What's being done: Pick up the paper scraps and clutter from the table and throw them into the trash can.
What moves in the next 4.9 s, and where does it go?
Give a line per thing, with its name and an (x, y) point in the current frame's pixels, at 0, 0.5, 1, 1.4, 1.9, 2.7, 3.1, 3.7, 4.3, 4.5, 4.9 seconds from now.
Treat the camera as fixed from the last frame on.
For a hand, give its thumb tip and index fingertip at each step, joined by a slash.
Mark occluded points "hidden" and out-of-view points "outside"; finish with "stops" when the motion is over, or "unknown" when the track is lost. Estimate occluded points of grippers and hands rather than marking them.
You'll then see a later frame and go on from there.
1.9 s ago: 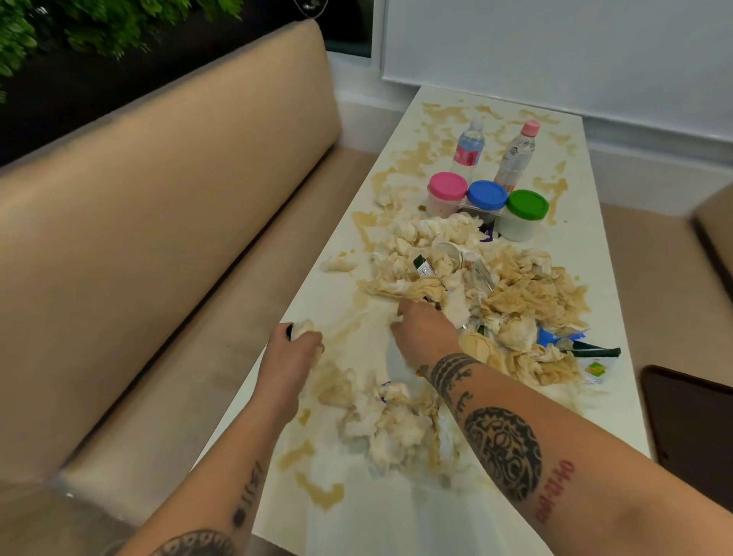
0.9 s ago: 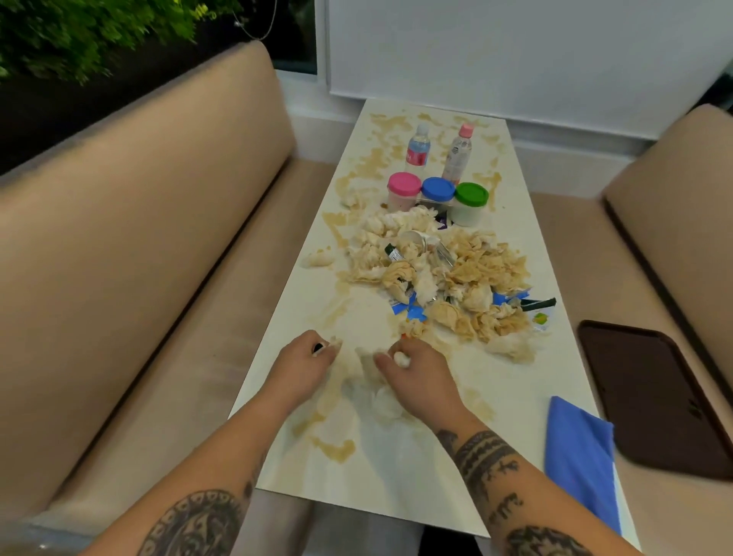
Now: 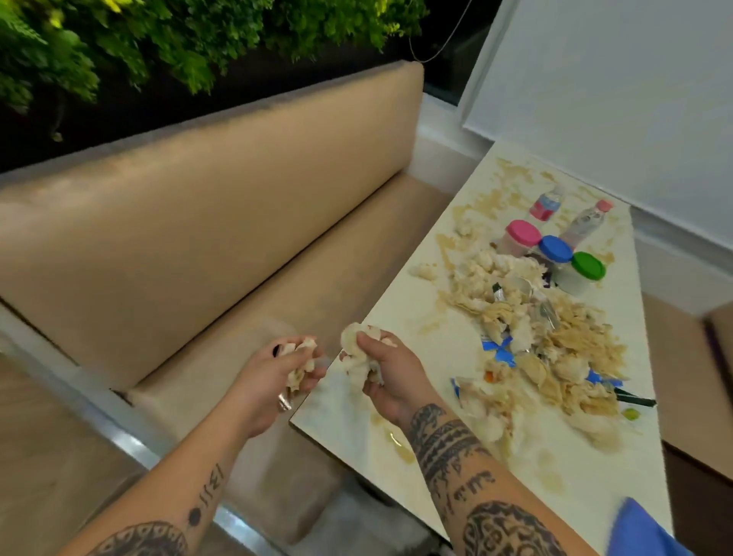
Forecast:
crumpled tissue with dark green wrapper: (295, 365) (94, 442) (70, 548) (83, 541) (68, 524) hidden hidden hidden hidden hidden hidden
crumpled white tissue wad: (359, 351) (170, 409) (108, 521) (104, 523) (81, 507) hidden hidden hidden hidden hidden hidden
stained tissue scraps: (598, 431) (598, 431) (598, 431) (598, 431) (598, 431) (598, 431) (598, 431) (612, 409) (630, 381) (607, 404) (654, 446)
left hand: (316, 350)/(318, 343) (115, 412)/(121, 399) (63, 538)/(62, 532) (62, 529)/(94, 515) (101, 496)/(116, 491) (448, 317)/(462, 313) (595, 357)/(606, 359) (532, 381)/(536, 388) (498, 381)/(491, 381) (487, 378)/(489, 373) (566, 447)/(568, 428)
right hand: (355, 339)/(357, 336) (140, 383)/(150, 387) (95, 507)/(110, 495) (104, 507)/(115, 507) (130, 483)/(122, 483) (515, 346)/(508, 337) (652, 400)/(646, 390) (563, 401)/(563, 394) (629, 376)/(627, 382) (623, 387)/(618, 377) (661, 413)/(658, 441)

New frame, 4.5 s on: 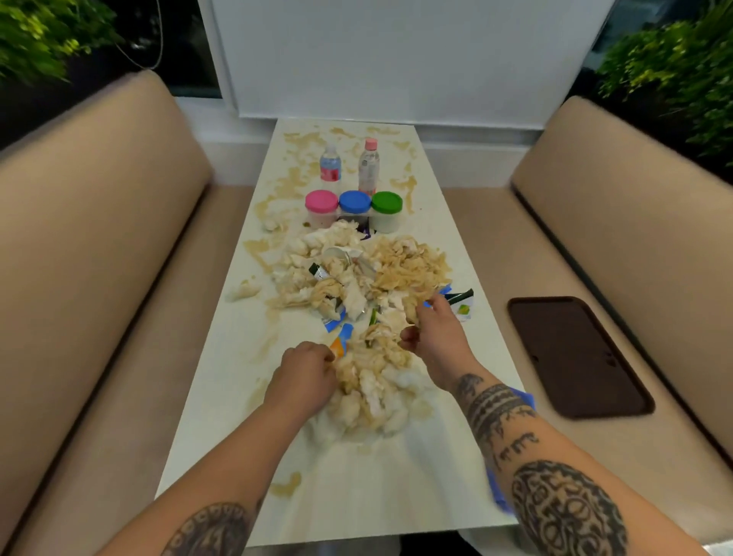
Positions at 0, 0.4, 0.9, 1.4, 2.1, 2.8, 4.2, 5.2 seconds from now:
soggy white tissue clump: (364, 398) (364, 398) (364, 398) (305, 359) (335, 392) (259, 378) (167, 437) outside
stained tissue scraps: (412, 332) (455, 346) (449, 359) (378, 388) (398, 383) (346, 415) (213, 428) outside
left hand: (325, 366)/(331, 357) (412, 381)/(412, 361) (364, 300)/(374, 317) (324, 358)/(321, 348) (351, 401)/(347, 398) (277, 379)/(279, 378) (127, 448)/(121, 442) outside
right hand: (419, 309)/(413, 303) (450, 315)/(456, 339) (432, 357)/(429, 362) (364, 388)/(372, 392) (387, 376)/(389, 390) (335, 417)/(336, 411) (205, 390)/(204, 398) outside

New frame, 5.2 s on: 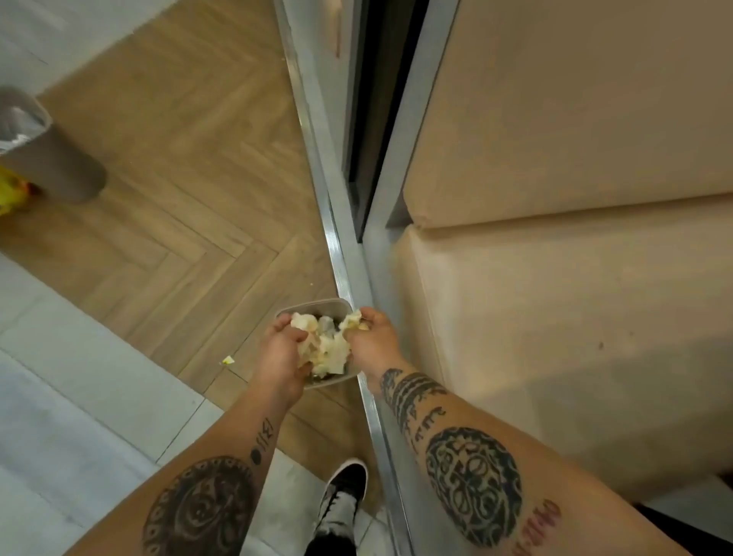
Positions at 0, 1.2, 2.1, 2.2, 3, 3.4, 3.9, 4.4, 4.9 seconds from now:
left hand: (304, 341)/(299, 318) outside outside outside outside unknown

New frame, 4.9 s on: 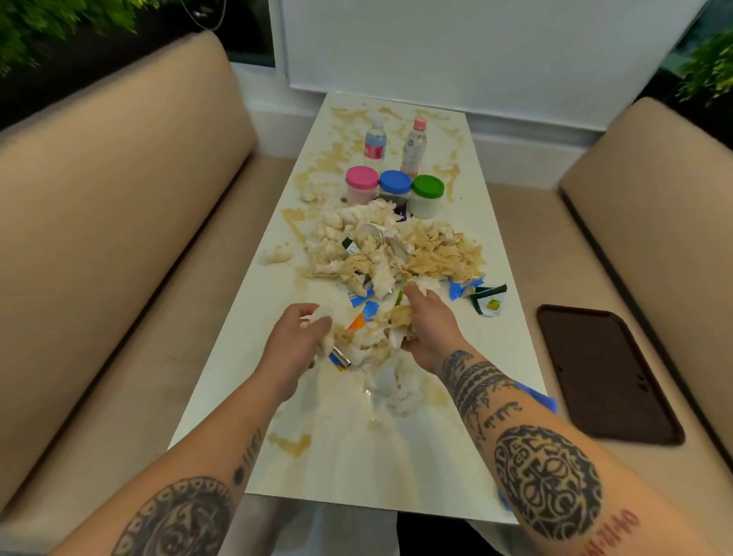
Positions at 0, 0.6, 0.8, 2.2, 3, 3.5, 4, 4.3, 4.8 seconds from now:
white and brown napkin wad: (322, 329) (191, 380) (97, 433) outside hidden hidden hidden hidden hidden
stained crumpled napkin bunch: (405, 315) (272, 338) (171, 373) outside hidden hidden hidden hidden hidden
small silver and blue foil wrapper: (340, 359) (340, 359) (340, 359) (340, 359) (340, 359) (340, 359) (344, 361) (342, 366) (285, 337)
left hand: (327, 315)/(323, 310) (211, 368)/(200, 351) (103, 429)/(102, 409) outside (113, 377)/(126, 365) (333, 341)/(342, 342) (342, 364)/(353, 349) (339, 365)/(339, 366) (286, 331)/(284, 334)
right hand: (407, 286)/(409, 290) (253, 337)/(259, 326) (145, 374)/(151, 363) outside (166, 374)/(162, 378) (379, 319)/(375, 318) (390, 373)/(386, 359) (410, 371)/(403, 354) (334, 341)/(331, 323)

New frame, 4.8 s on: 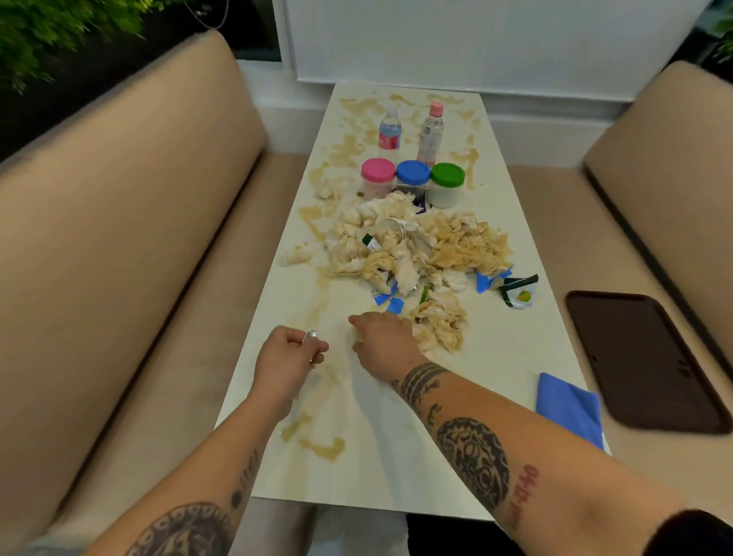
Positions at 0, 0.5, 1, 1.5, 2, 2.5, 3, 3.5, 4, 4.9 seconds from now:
small silver and blue foil wrapper: (312, 340) (333, 334) hidden hidden hidden (446, 382) hidden hidden hidden hidden
wet white tissue: (417, 374) (418, 376) (418, 376) (411, 371) (499, 330) (488, 344) (405, 345) (362, 350) (322, 369) (290, 389)
cream stained tissue clump: (407, 341) (407, 341) (407, 341) (407, 341) (407, 341) (407, 341) (407, 341) (407, 341) (407, 348) (327, 358)
left hand: (312, 335)/(310, 338) (331, 343)/(346, 331) (400, 308)/(407, 319) (394, 353)/(383, 350) (400, 352)/(398, 357) (454, 326)/(470, 359) (409, 312)/(409, 322) (376, 328)/(376, 339) (328, 338)/(336, 368) (297, 356)/(304, 363)
right hand: (361, 342)/(356, 323) (387, 290)/(391, 280) (428, 330)/(414, 322) (420, 370)/(422, 374) (515, 317)/(509, 315) (512, 333)/(494, 325) (448, 364)/(451, 349) (469, 364)/(474, 395) (414, 363)/(429, 370) (318, 350)/(333, 355)

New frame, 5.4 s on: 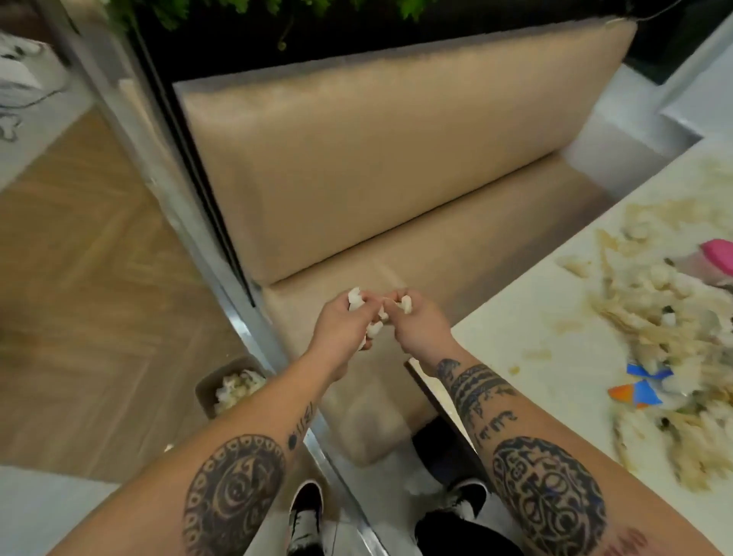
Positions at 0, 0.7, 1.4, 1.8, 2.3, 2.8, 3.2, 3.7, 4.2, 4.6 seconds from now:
wet white tissue: (364, 315) (209, 390) (227, 392) hidden hidden hidden hidden hidden hidden hidden
cream stained tissue clump: (399, 305) (229, 372) (236, 383) hidden hidden hidden hidden hidden hidden hidden
orange and blue wrapper: (634, 393) (634, 393) (634, 393) (634, 393) (634, 393) (634, 393) (638, 395) (637, 395) (618, 393) (619, 385)
crumpled brown napkin: (701, 449) (701, 449) (701, 449) (701, 449) (701, 449) (701, 449) (709, 442) (714, 442) (693, 440) (669, 423)
left hand: (378, 300)/(379, 304) (206, 389)/(201, 383) (219, 398)/(221, 391) (279, 328)/(287, 321) (566, 322)/(586, 324) (638, 397)/(652, 401) (630, 398)/(640, 405) (655, 386)/(648, 393) (643, 392)/(626, 385) (649, 382)/(632, 392)
right hand: (389, 300)/(387, 307) (227, 370)/(223, 367) (254, 373)/(251, 375) (305, 325)/(296, 317) (623, 356)/(618, 343) (651, 431)/(655, 431) (686, 442)/(690, 432) (725, 460)/(731, 454) outside (694, 424)/(689, 413)

